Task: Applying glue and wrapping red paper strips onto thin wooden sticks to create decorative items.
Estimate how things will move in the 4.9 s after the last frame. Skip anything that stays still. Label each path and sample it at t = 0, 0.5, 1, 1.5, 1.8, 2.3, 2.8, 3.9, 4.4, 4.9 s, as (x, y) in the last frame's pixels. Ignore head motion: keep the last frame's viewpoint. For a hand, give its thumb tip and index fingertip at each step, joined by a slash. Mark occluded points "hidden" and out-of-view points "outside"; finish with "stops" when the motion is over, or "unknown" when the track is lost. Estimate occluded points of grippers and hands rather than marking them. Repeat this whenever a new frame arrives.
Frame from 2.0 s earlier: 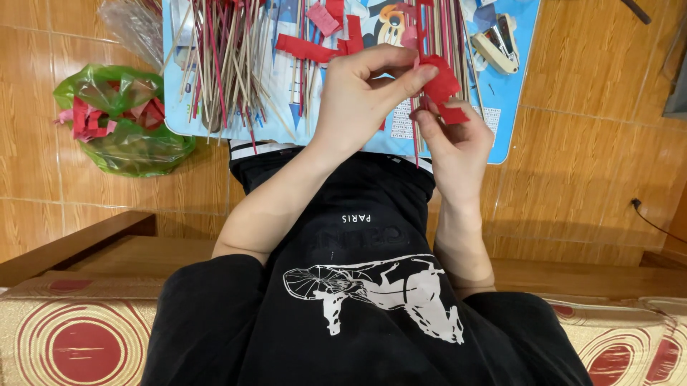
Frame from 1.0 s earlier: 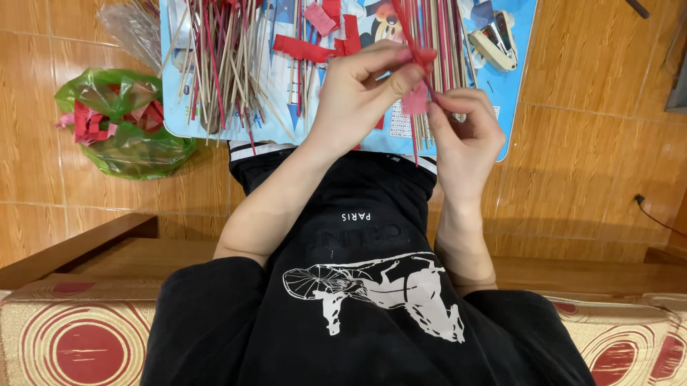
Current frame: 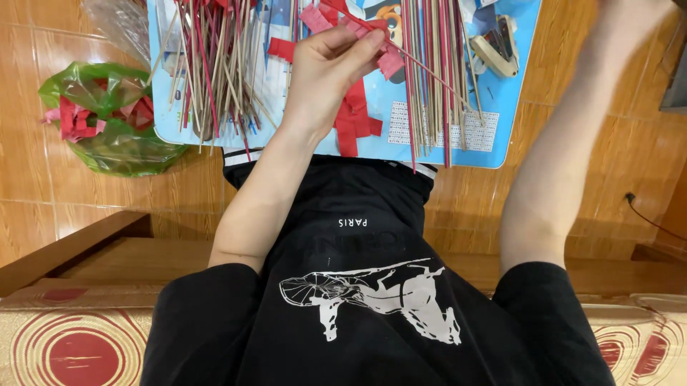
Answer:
thin stick wrapped with red paper: (386, 45) (390, 30) (389, 24) (378, 17) (388, 17) (390, 21) (383, 18) (400, 33) (344, 42) (196, 45)
long dark glue brush: (628, 51) (618, 74) (523, 121) (658, 32) hidden hidden hidden hidden hidden hidden
left hand: (373, 39)/(380, 37) (371, 20)/(383, 16) (371, 17)/(382, 12) (353, 7)/outside (365, 12)/(375, 2) (367, 15)/outside (383, 29)/(374, 1) (391, 35)/(394, 22) (338, 43)/(343, 40) (210, 64)/(220, 66)

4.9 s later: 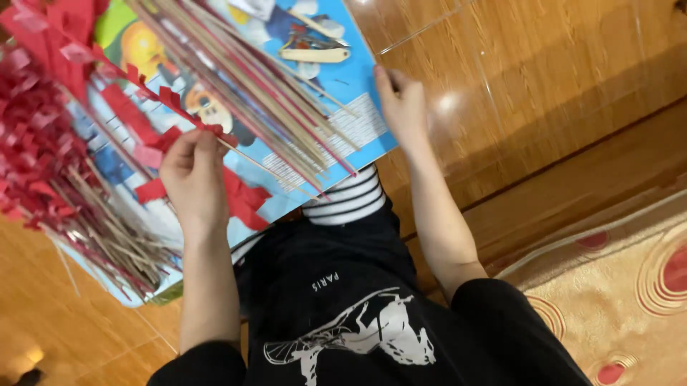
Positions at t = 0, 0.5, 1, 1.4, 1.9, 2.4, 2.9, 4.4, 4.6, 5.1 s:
thin stick wrapped with red paper: (193, 118) (152, 153) (152, 263) (139, 265) (150, 187) (251, 98) (377, 57) outside outside hidden
left hand: (206, 133)/(216, 133) (163, 163)/(165, 157) (106, 268)/(111, 261) (80, 270)/(97, 265) (158, 198)/(164, 196) (252, 106)/(262, 109) (371, 74)/(378, 71) (369, 53)/(365, 39) outside (305, 53)/(292, 33)
right hand: (383, 69)/(383, 71) (423, 0)/(417, 5) outside outside unknown

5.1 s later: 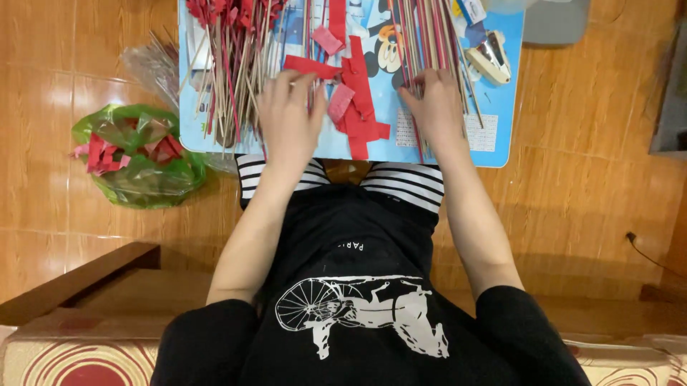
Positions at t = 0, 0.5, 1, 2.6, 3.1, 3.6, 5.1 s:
thin red wooden stick: hidden (446, 49) (474, 44) hidden hidden outside (524, 103)
fringed red paper strip: (311, 68) (334, 65) (361, 47) (388, 112) (375, 127) (356, 121) (199, 194)
left hand: (319, 91)/(307, 72) (327, 82)/(337, 58) (340, 38)/(342, 29) (379, 115)/(382, 109) (361, 116)/(363, 111) (353, 118)/(355, 116) (162, 147)/(173, 143)
right hand: (406, 89)/(420, 83) (447, 66)/(450, 62) (467, 76)/(464, 77) unknown

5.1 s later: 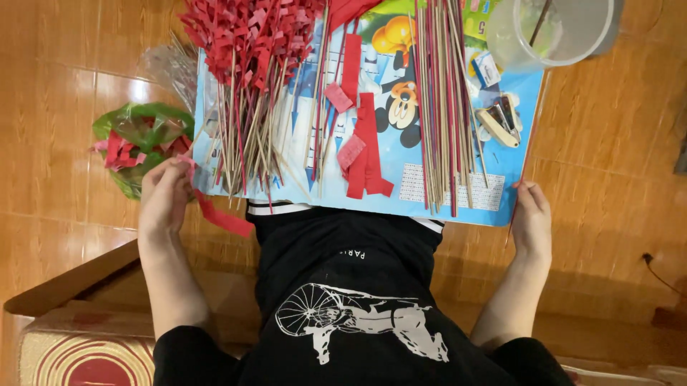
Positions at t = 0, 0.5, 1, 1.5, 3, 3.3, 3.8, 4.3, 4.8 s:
thin red wooden stick: (530, 139) (508, 146) (421, 147) (417, 155) (426, 166) (422, 165) stops
fringed red paper strip: (213, 209) (243, 145) (391, 92) (394, 94) (413, 136) (412, 126) (419, 118) (422, 107) (426, 93)
left hand: (181, 164)/(191, 160) (238, 138)/(247, 129) (394, 103)/(399, 91) (420, 101)/(409, 95) (423, 111)/(429, 84) (415, 107)/(404, 93) (419, 118)/(422, 106) (419, 114)/(420, 102) (420, 104)/(422, 87)
right hand: (523, 184)/(515, 187) (501, 182)/(496, 180) (431, 193)/(429, 189) (418, 192)/(417, 189) (420, 195)/(426, 190) (420, 196)/(426, 191) (417, 198)/(420, 190) (415, 201)/(418, 195) (416, 196)/(419, 190)

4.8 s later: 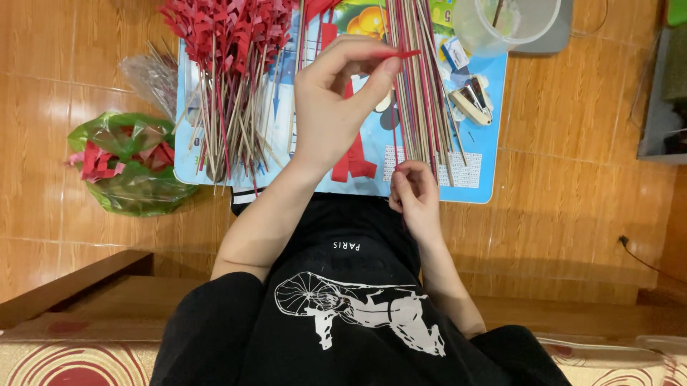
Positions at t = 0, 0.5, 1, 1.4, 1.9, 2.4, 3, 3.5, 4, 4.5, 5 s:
thin red wooden stick: (395, 137) (412, 124) (415, 129) (415, 129) (420, 136) (420, 134) (418, 136) (409, 134) (407, 131) (403, 131) (395, 131)
fringed red paper strip: (397, 57) (426, 38) (431, 57) (433, 59) (444, 76) (439, 80) (438, 78) (410, 73) (419, 74) (413, 100) (388, 110)
left hand: (393, 68)/(394, 51) (424, 41)/(421, 34) (426, 49)/(427, 41) (434, 58)/(436, 44) (439, 77)/(441, 67) (432, 73)/(430, 62) (430, 74)/(434, 64) (422, 69)/(413, 65) (408, 59)/(406, 49) (404, 57)/(407, 43) (401, 51)/(400, 37)

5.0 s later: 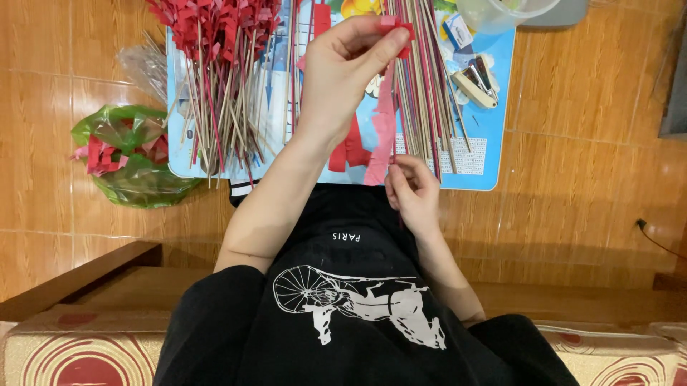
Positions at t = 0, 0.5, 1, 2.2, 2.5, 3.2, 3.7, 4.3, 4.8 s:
thin red wooden stick: (394, 123) (404, 118) (410, 113) (397, 95) (376, 87) (377, 86) (379, 90) stops
fringed red paper strip: (384, 102) (386, 75) (388, 81) (376, 80) (371, 46) (368, 52) (394, 73) (405, 82) (398, 81)
left hand: (396, 39)/(396, 24) (410, 54)/(405, 24) (403, 54)/(398, 11) (388, 63)/(366, 6) (367, 59)/(336, 17) (369, 61)/(359, 42) (376, 64)/(360, 37) (387, 73)/(363, 26) (386, 78)/(359, 26)
right hand: (393, 168)/(392, 161) (400, 161)/(398, 154) (411, 160)/(404, 155) (409, 153)/(408, 145) (397, 146)/(398, 135) (397, 137)/(399, 125) (393, 137)/(397, 126) (395, 134)/(391, 125) (392, 132)/(396, 122)

